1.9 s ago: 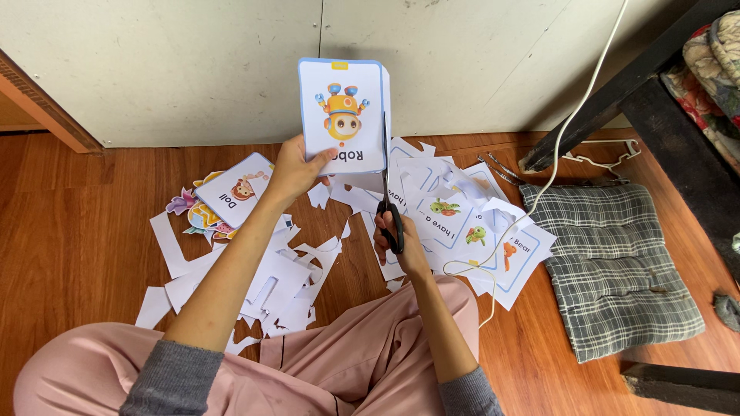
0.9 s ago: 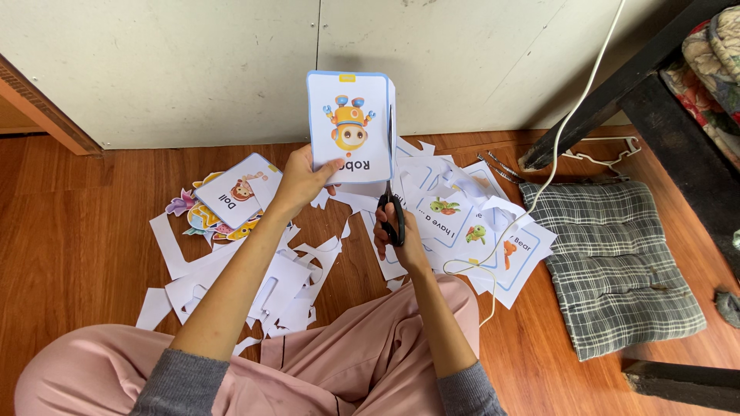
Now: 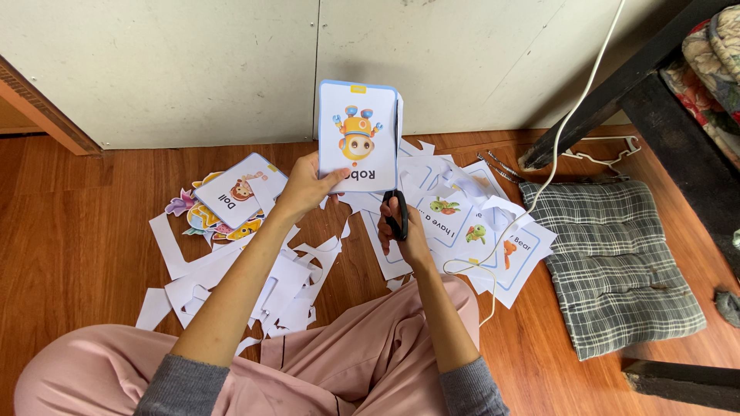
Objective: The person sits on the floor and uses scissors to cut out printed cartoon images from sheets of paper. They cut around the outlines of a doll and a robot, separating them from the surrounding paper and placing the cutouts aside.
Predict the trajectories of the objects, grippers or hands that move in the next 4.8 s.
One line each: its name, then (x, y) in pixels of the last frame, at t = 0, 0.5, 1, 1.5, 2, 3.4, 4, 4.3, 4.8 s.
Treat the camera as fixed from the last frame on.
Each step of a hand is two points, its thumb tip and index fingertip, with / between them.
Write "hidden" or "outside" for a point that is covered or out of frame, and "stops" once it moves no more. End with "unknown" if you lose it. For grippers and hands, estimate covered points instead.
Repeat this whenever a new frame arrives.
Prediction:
Robot picture card: (357, 136) (359, 148) (353, 157) (322, 204) (231, 203) stops
black-handled scissors: (395, 177) (398, 176) (402, 176) (401, 172) (371, 199) (376, 199) (368, 202) (370, 197) (384, 193)
left hand: (348, 169)/(347, 168) (348, 181)/(347, 180) (340, 186)/(336, 181) (299, 176)/(303, 187) (202, 208)/(203, 202) (328, 242)/(331, 235) (336, 246)/(340, 239) (333, 247)/(336, 238) (323, 250)/(325, 240)
right hand: (396, 197)/(388, 217) (396, 199)/(391, 215) (399, 192)/(389, 211) (377, 196)/(377, 197) (366, 227)/(374, 223) (382, 217)/(392, 210) (373, 221)/(386, 209) (370, 224)/(387, 210) (387, 214)/(397, 203)

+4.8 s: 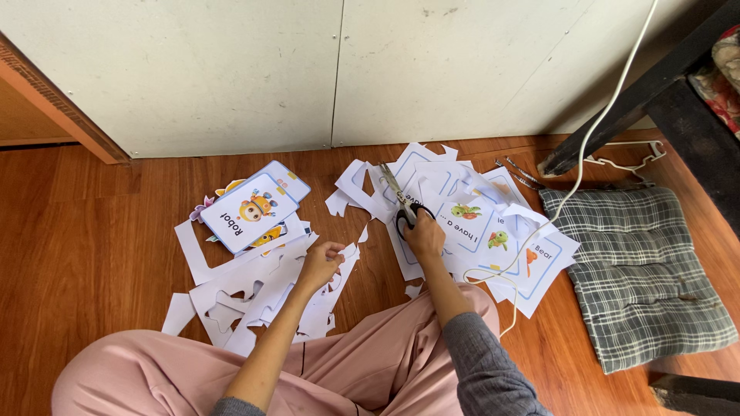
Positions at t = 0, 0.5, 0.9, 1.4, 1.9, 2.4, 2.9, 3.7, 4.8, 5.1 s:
black-handled scissors: (402, 202) (391, 197) (401, 182) (429, 164) (411, 189) (396, 218) (391, 214) (321, 266) stops
Lizard and Teddy Bear sheet: (533, 260) (533, 260) (533, 260) (533, 260) (533, 260) (533, 260) (533, 260) (441, 211) (446, 248) (373, 228)
"I have a..." picture sheet: (439, 201) (439, 199) (444, 196) (451, 175) (442, 190) stops
white paper offcut: (356, 187) (356, 187) (372, 176) (379, 172) (368, 189) (363, 182) stops
left hand: (341, 258)/(343, 249) (339, 260)/(340, 251) (338, 261)/(339, 253) (347, 261)/(350, 251) (387, 276)/(390, 267) (379, 232)/(385, 238) (374, 233)/(362, 215) (409, 217)/(407, 200) (367, 237)/(376, 230) (327, 240)/(326, 234)
right hand: (405, 224)/(415, 212) (395, 223)/(407, 209) (412, 216)/(423, 207) (450, 184)/(447, 167) (423, 209)/(426, 198) (389, 232)/(393, 238) (451, 216)/(447, 226) (457, 207)/(468, 208) (566, 203)/(559, 203) (544, 233)/(545, 227)

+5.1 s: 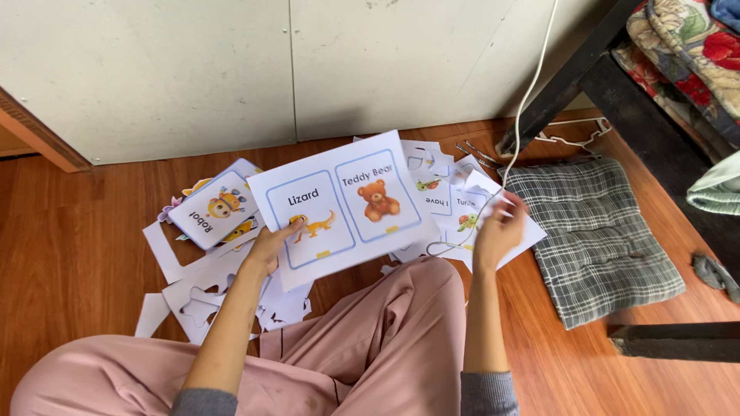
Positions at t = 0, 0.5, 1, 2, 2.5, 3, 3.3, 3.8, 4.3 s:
black-handled scissors: (281, 209) (281, 209) (281, 209) (345, 249) (381, 267) (389, 259) (387, 251) (380, 262) (377, 241)
Lizard and Teddy Bear sheet: (343, 208) (358, 194) (431, 210) stops
megaphone and microphone picture sheet: (518, 233) (466, 212) (430, 194) (284, 190) (312, 197) (293, 170) (288, 171) (285, 173) (274, 162)
left hand: (302, 223)/(301, 219) (340, 209)/(323, 200) (407, 214)/(408, 185) (237, 236)/(240, 231) (245, 232)/(248, 227) (233, 216)/(237, 215) (230, 215)/(234, 214) (226, 214)/(230, 212) (221, 213)/(223, 211)
right hand: (499, 207)/(500, 202) (469, 218)/(492, 240) (493, 182)/(491, 189) (345, 228)/(351, 221) (379, 250)/(380, 260) (391, 270)/(375, 277) (394, 269)/(373, 277) (385, 279)/(371, 292) (384, 258)/(363, 274)

